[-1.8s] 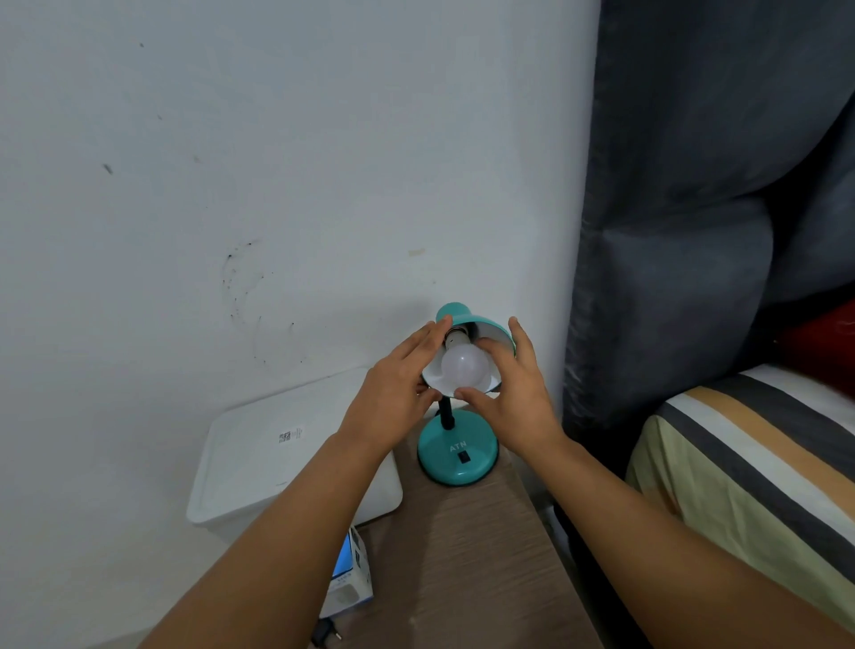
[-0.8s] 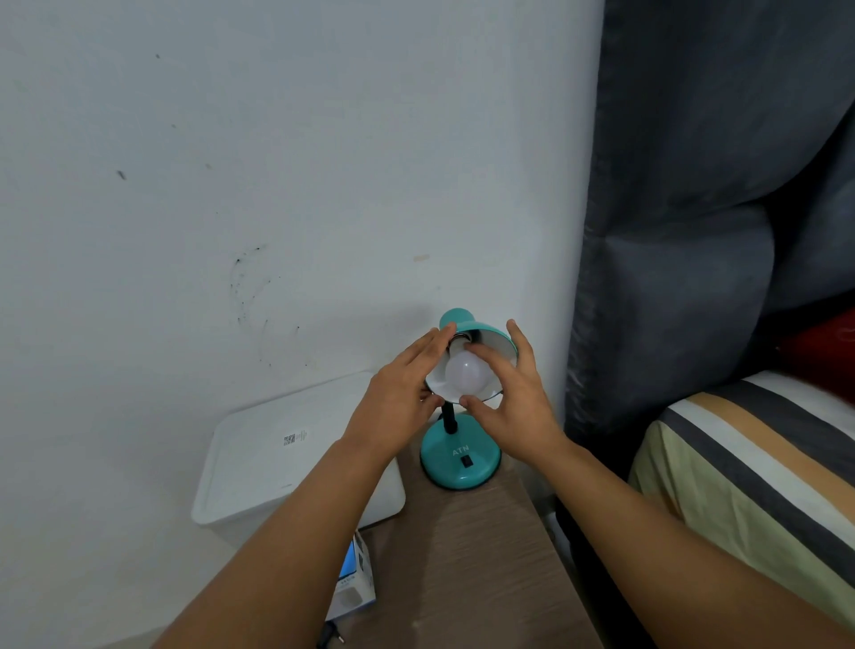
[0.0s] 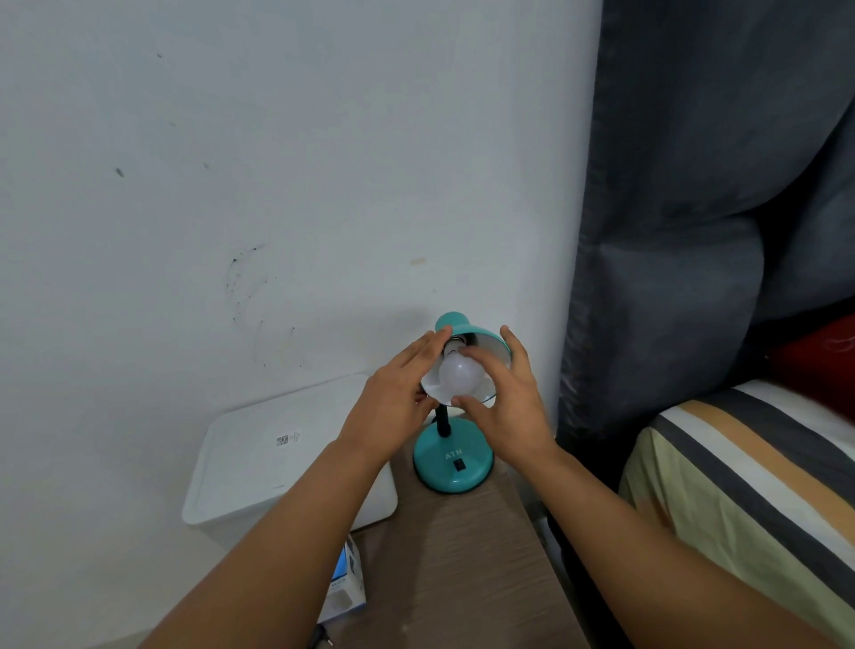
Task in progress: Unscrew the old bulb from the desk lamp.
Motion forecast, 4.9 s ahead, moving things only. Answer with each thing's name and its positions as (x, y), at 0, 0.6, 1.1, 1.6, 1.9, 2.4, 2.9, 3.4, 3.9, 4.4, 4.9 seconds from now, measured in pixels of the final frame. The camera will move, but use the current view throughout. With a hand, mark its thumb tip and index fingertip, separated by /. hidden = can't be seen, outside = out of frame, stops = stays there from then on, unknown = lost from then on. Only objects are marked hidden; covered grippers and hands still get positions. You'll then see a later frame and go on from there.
white light bulb: (460, 372) (458, 376) (460, 374) (463, 374) (464, 375) (465, 376) (466, 375) (465, 376) (479, 390) (530, 498) (485, 540)
teal desk lamp: (445, 415) (445, 415) (445, 416) (445, 416) (444, 416) (444, 416) (444, 416) (444, 416) (444, 419) (438, 396) (438, 396)
left hand: (440, 392)/(446, 324) (439, 392)/(446, 323) (441, 391)/(448, 323) (444, 391)/(448, 325) (442, 392)/(448, 325) (442, 395)/(448, 326) (443, 394)/(449, 326) (443, 393)/(447, 327) (447, 402)/(444, 323) (425, 489)/(409, 434) (430, 559)/(412, 511)
right hand: (455, 398)/(464, 346) (456, 398)/(460, 352) (464, 397)/(461, 350) (465, 398)/(460, 350) (452, 405)/(482, 348) (446, 399)/(480, 346) (452, 396)/(477, 348) (463, 403)/(467, 355) (468, 421)/(489, 368) (515, 535)/(541, 471) (478, 575)/(492, 520)

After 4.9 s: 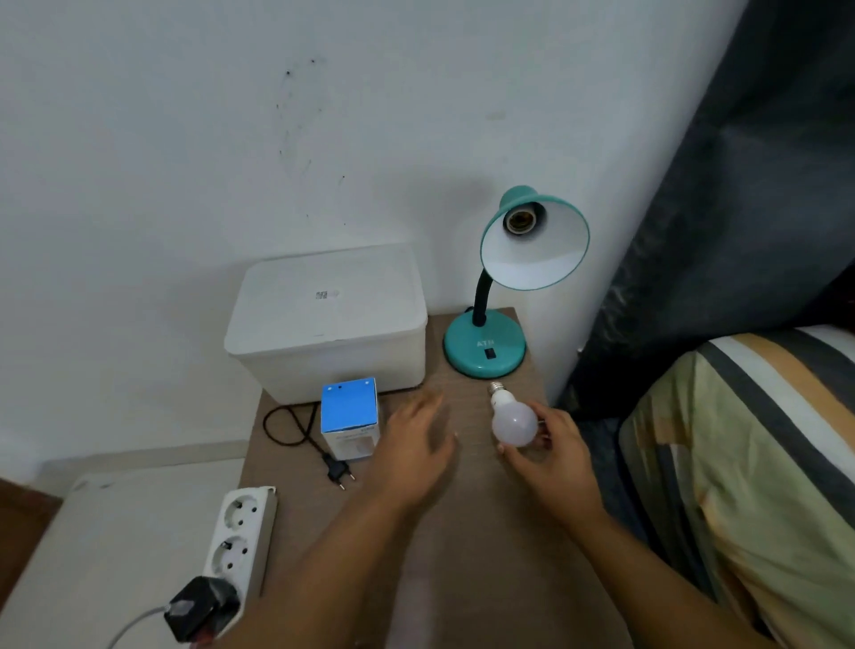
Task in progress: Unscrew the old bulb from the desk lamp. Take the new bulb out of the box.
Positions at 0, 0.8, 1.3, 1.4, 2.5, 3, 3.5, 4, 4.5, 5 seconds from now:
white light bulb: (513, 419) (485, 403) stops
left hand: (455, 427)/(442, 384) (458, 437)/(443, 401) (459, 451)/(446, 405) (455, 468)/(446, 421) (355, 440)/(347, 416) (354, 438)/(350, 420) (354, 436)/(352, 422) (349, 427)/(354, 420) (349, 422)/(307, 384) (348, 409)/(323, 365)
right hand: (499, 448)/(522, 404) (474, 431)/(495, 392) (484, 445)/(518, 398) (490, 454)/(518, 409) (371, 426)/(373, 387) (366, 419)/(373, 381) (365, 416)/(373, 375) (365, 410)/(365, 381) (359, 380)/(360, 378) (357, 361)/(359, 360)

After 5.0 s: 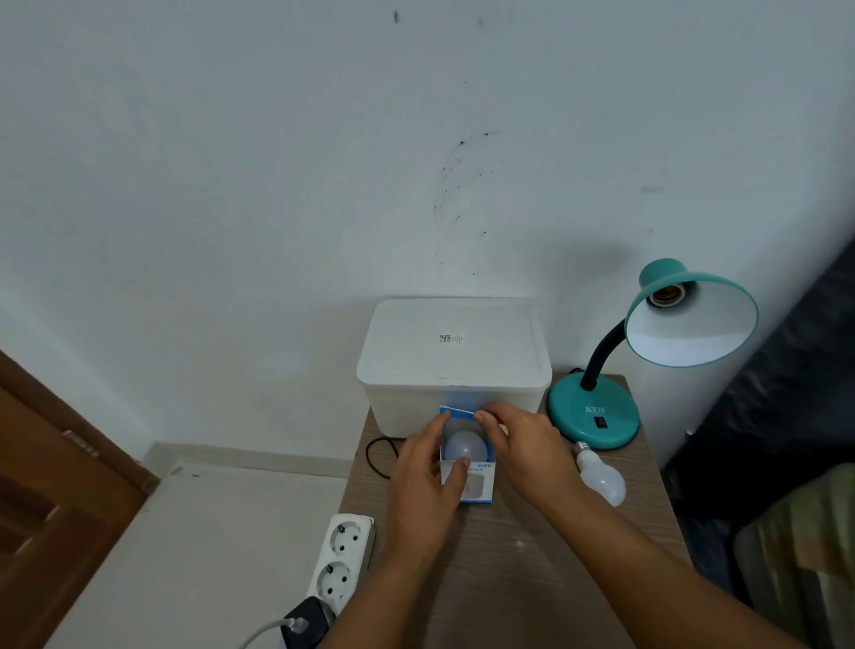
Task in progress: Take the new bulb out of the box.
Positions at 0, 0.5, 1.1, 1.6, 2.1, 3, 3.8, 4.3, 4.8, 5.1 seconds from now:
white light bulb: (465, 447) (465, 447) (466, 449) (468, 447) (497, 423) (554, 468) (575, 482) (635, 489) (763, 391) (763, 348)
blue and white bulb box: (468, 462) (469, 462) (469, 462) (468, 462) (470, 453) (473, 462) (473, 455) (484, 459) (479, 437) (479, 437)
teal desk lamp: (615, 339) (615, 339) (615, 339) (615, 339) (615, 339) (615, 339) (615, 339) (615, 339) (615, 339) (616, 364)
left hand: (462, 456)/(445, 407) (473, 461)/(438, 396) (461, 468)/(450, 417) (467, 463)/(454, 396) (467, 464)/(455, 400) (457, 466)/(458, 432) (452, 496)/(471, 446) (493, 485)/(502, 433) (635, 398)/(646, 304) (643, 371)/(688, 273)
right hand: (481, 410)/(478, 408) (469, 458)/(478, 422) (459, 460)/(472, 446) (462, 451)/(468, 433) (497, 428)/(500, 403) (562, 479)/(556, 444) (582, 491)/(578, 458) (648, 494)/(654, 451) (712, 422)/(773, 366) (703, 375)/(776, 325)

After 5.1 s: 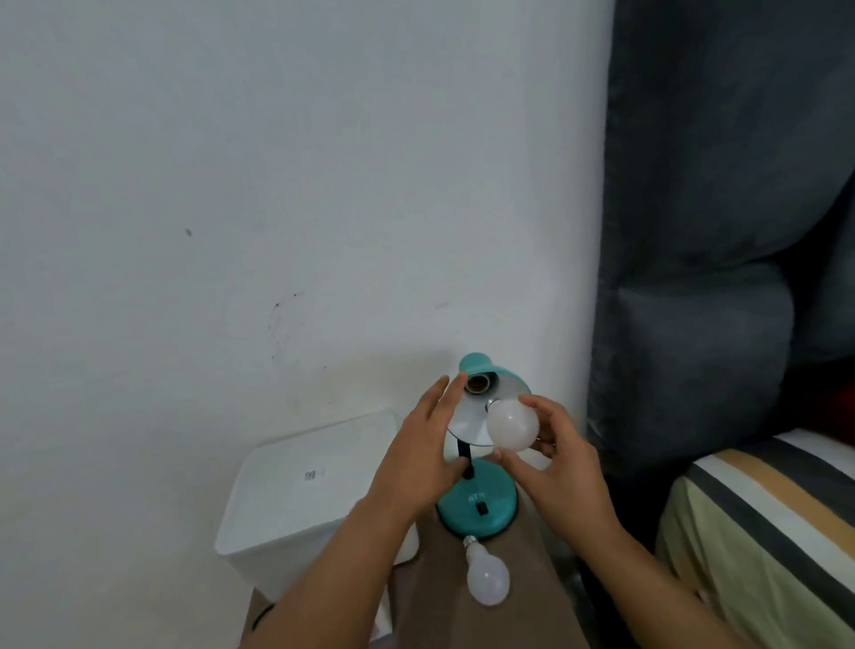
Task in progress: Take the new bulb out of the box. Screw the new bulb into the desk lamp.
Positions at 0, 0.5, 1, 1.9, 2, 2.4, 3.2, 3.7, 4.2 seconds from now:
white light bulb: (512, 423) (491, 403) stops
left hand: (468, 457)/(463, 371) (469, 432)/(468, 363) stops
right hand: (492, 453)/(518, 401) (476, 430)/(495, 385) (479, 435)/(502, 385) (469, 430)/(496, 384) (476, 428)/(500, 384) (473, 420)/(501, 385) (475, 417)/(508, 379) (476, 418)/(507, 391) (473, 419)/(511, 379)

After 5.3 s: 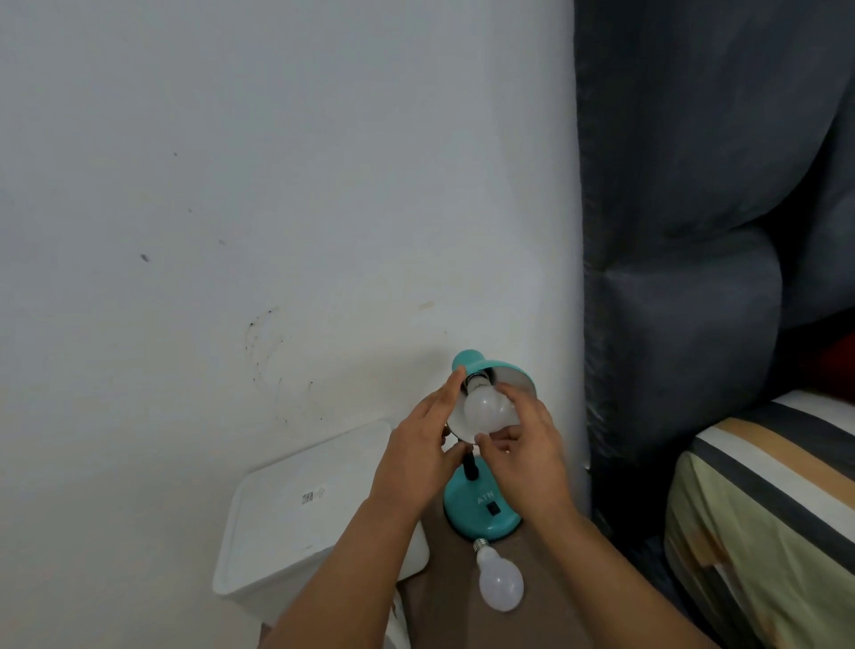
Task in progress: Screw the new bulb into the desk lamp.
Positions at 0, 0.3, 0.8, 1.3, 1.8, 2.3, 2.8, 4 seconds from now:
white light bulb: (486, 408) (486, 396) (488, 383) (487, 385) (494, 387) (489, 393) (495, 393) (493, 405)
teal desk lamp: (472, 455) (470, 449) (469, 446) (471, 448) (472, 450) (473, 452) (475, 453) (465, 436)
left hand: (471, 442)/(459, 365) (472, 430)/(455, 355) (473, 423)/(454, 348) (474, 426)/(459, 352) (478, 432)/(466, 360) (478, 435)/(467, 364) (478, 438)/(465, 365) (463, 468)/(432, 394)
right hand: (479, 434)/(495, 386) (480, 410)/(505, 374) (478, 395)/(501, 360) (471, 398)/(493, 359) (475, 410)/(499, 366) (470, 414)/(499, 371) (482, 393)/(503, 393) (491, 466)/(514, 431)

